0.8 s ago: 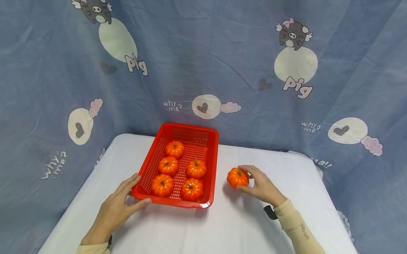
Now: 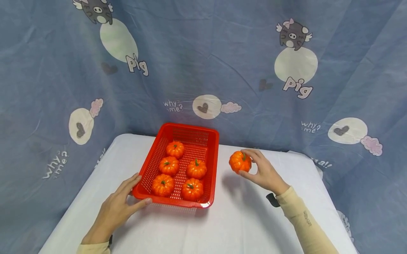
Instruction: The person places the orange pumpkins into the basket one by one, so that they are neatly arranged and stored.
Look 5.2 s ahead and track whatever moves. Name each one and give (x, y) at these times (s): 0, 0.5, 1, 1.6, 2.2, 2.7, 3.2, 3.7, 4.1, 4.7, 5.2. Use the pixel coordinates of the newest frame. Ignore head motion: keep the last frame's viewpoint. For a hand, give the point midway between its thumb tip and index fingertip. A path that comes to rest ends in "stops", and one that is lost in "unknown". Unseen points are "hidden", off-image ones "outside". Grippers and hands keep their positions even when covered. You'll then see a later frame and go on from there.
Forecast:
small orange pumpkin: (240, 162) (235, 154) (224, 147) (211, 138) (206, 137) (204, 139) (201, 146) (199, 150) stops
right hand: (233, 162) (227, 155) (217, 147) (204, 138) (198, 137) (196, 140) (194, 146) (192, 149) (192, 149) (192, 149) (208, 144)

